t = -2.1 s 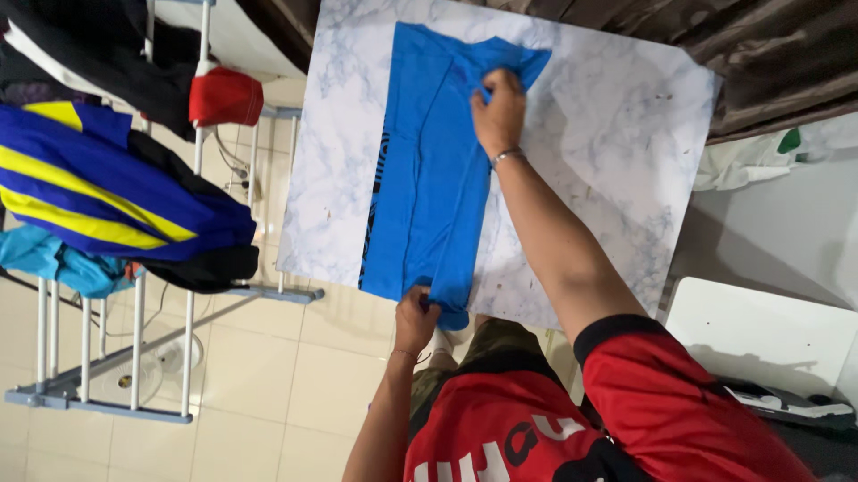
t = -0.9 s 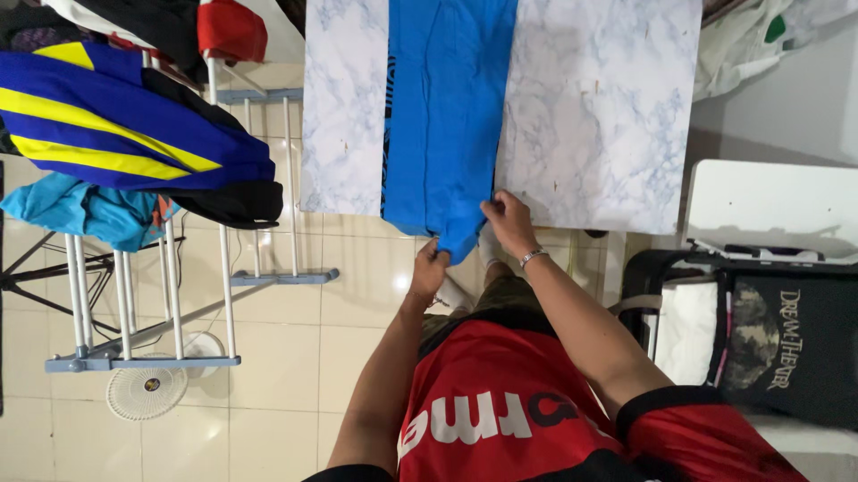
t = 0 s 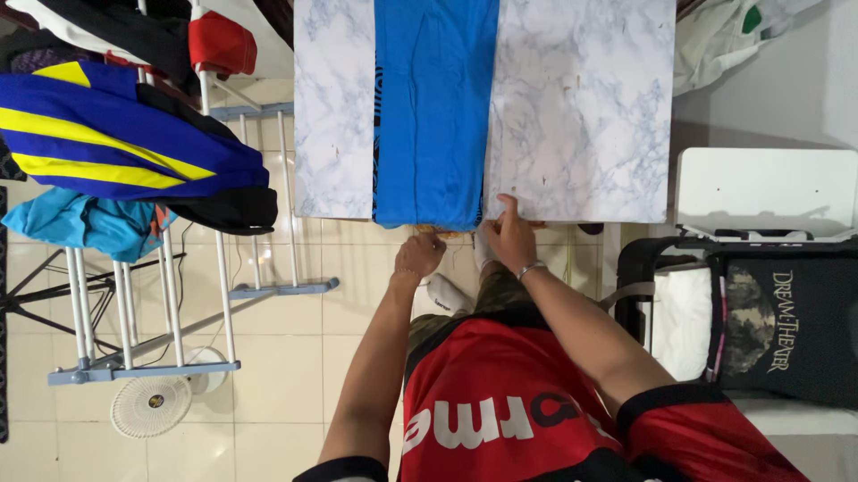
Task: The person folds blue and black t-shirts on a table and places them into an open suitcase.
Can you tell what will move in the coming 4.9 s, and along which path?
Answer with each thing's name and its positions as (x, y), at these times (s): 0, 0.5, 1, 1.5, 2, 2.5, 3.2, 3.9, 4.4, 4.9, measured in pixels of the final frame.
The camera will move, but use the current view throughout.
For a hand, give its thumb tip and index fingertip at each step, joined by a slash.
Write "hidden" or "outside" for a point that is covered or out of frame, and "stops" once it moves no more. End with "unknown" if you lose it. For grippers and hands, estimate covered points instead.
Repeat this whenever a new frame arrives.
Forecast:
blue t-shirt with black print: (432, 107) (432, 83) (432, 72) (433, 55) (433, 50) (439, 56) (438, 60) (432, 87) (435, 98) (441, 99)
left hand: (442, 244)/(436, 243) (442, 101)/(437, 97) (438, 31)/(431, 30) (420, 22)/(407, 14) (427, 13)/(407, 7) outside (462, 57)/(452, 61) (460, 154)/(441, 122) (450, 192)/(444, 164) (455, 220)/(452, 182)
right hand: (485, 222)/(501, 195) (515, 57)/(518, 44) outside outside outside (466, 11)/outside (482, 56)/(492, 22) (477, 156)/(489, 139) (484, 183)/(500, 170) (483, 221)/(498, 195)

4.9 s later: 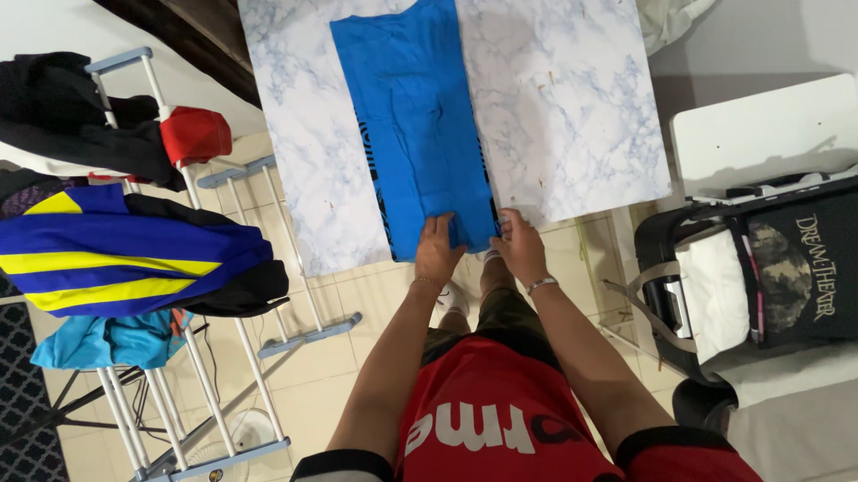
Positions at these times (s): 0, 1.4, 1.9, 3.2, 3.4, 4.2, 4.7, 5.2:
blue t-shirt with black print: (421, 134) (421, 124) (419, 106) (422, 95) (419, 83) (421, 103) (417, 99) (421, 111)
left hand: (464, 248)/(451, 213) (393, 121)/(388, 110) (371, 48)/(361, 43) (440, 5)/outside (416, 30)/(416, 4) (387, 70)/(375, 44) (401, 52)/(373, 22) (386, 122)/(358, 93)
right hand: (491, 241)/(500, 212) (421, 117)/(409, 101) (416, 87)/(415, 78) (460, 76)/(470, 75) (456, 59)/(456, 41) (422, 57)/(414, 24) (406, 64)/(407, 19) (466, 102)/(451, 78)

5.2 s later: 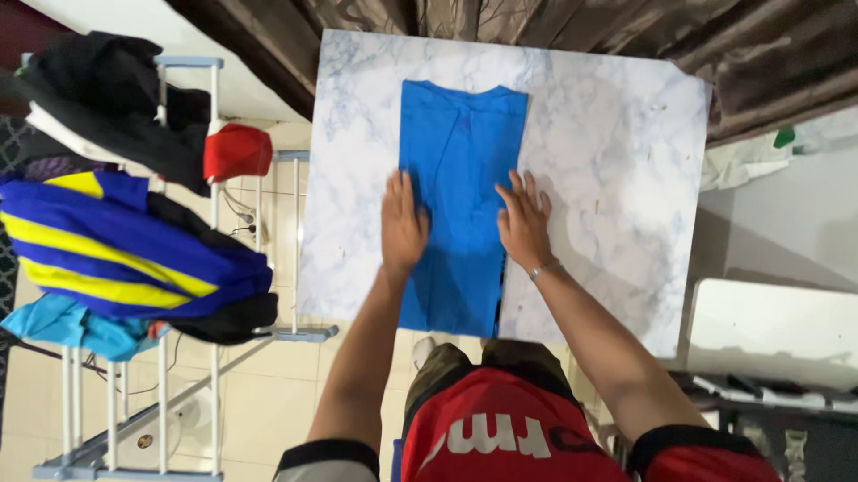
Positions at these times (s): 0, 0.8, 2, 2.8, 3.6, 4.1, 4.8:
blue t-shirt with black print: (459, 208) (449, 230) (436, 311) (447, 243) (445, 258) (448, 240) (449, 204)
left hand: (421, 207)/(403, 174) (391, 355)/(377, 332) (366, 440)/(384, 419) (394, 311)/(389, 307) (404, 352)/(394, 325) (379, 343)/(394, 312) (384, 255)/(382, 253)
right hand: (505, 211)/(499, 185) (475, 361)/(493, 343) (478, 431)/(471, 416) (486, 322)/(500, 305) (476, 352)/(486, 335) (498, 351)/(493, 327) (508, 268)/(512, 268)

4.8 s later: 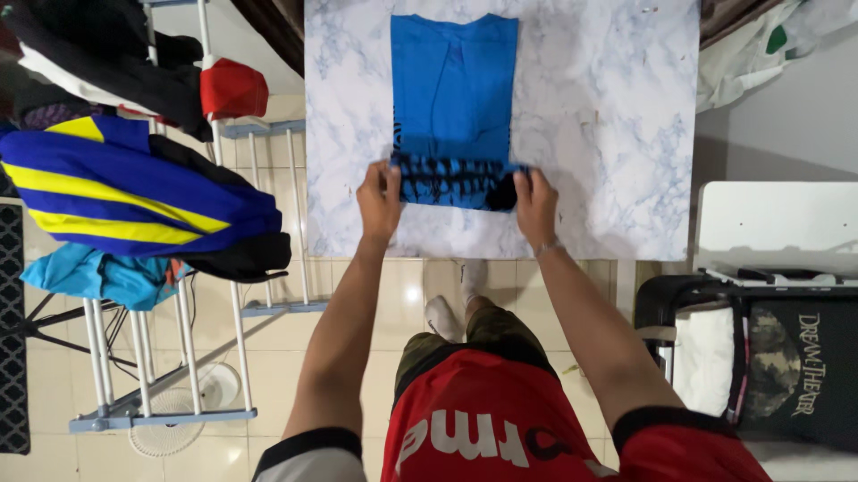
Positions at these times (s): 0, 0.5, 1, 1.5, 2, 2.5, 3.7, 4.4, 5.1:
blue t-shirt with black print: (453, 114) (455, 99) (455, 88) (457, 96) (453, 178) (441, 213) (447, 179) (446, 181) (474, 60)
left hand: (394, 172)/(391, 173) (396, 138)/(396, 148) (442, 147)/(429, 115) (430, 165)/(403, 125) (417, 277)/(409, 226) (393, 269)/(382, 266) (391, 158)/(383, 158) (394, 152)/(394, 127) (395, 109)/(401, 93)
right hand: (518, 175)/(521, 177) (504, 139)/(511, 136) (467, 160)/(482, 128) (470, 177)/(489, 134) (500, 271)/(493, 231) (502, 273)/(506, 260) (488, 163)/(501, 164) (496, 159)/(508, 140) (531, 128)/(531, 114)

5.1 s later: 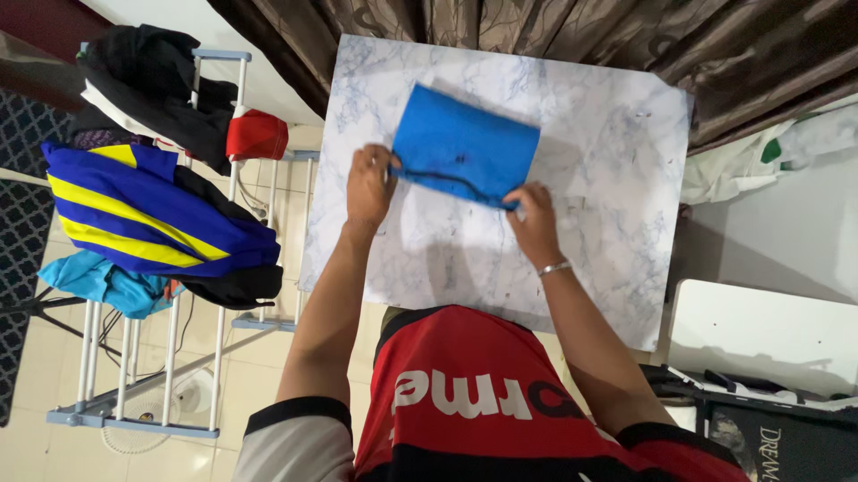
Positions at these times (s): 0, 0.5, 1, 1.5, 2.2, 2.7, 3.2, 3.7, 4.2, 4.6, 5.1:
blue t-shirt with black print: (464, 147) (453, 180) (453, 181) (453, 169) (453, 206) (441, 245) (471, 294) (565, 408) outside (667, 481) (672, 464)
left hand: (389, 178)/(395, 166) (392, 225)/(397, 198) (417, 230)/(400, 197) (382, 220)/(355, 191) (409, 202)/(398, 197) (406, 217)/(397, 217) (456, 245)/(452, 241) (570, 342)/(574, 335) (667, 434)/(676, 425) (688, 429)/(703, 419) (706, 419)/(707, 419)
right hand: (509, 212)/(509, 200) (483, 194)/(473, 171) (428, 189)/(417, 158) (489, 134)/(507, 149) (498, 205)/(509, 192) (474, 262)/(476, 248) (504, 333)/(503, 325) (595, 478)/(583, 462) outside outside outside

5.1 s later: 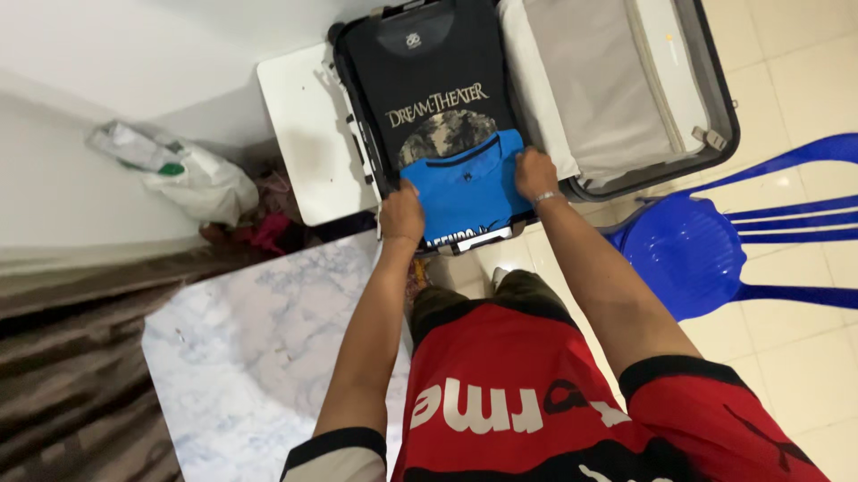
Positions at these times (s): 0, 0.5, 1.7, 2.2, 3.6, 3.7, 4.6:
left hand: (409, 197)/(410, 192) (472, 198)/(466, 170) (473, 197)/(459, 156) (442, 233)/(441, 222) (434, 243)/(428, 168) (434, 244)/(428, 169) (442, 214)/(421, 170)
right hand: (518, 156)/(525, 160) (481, 177)/(496, 144) (474, 191)/(492, 149) (517, 206)/(509, 197) (498, 228)/(466, 161) (497, 227)/(466, 160) (489, 209)/(480, 163)

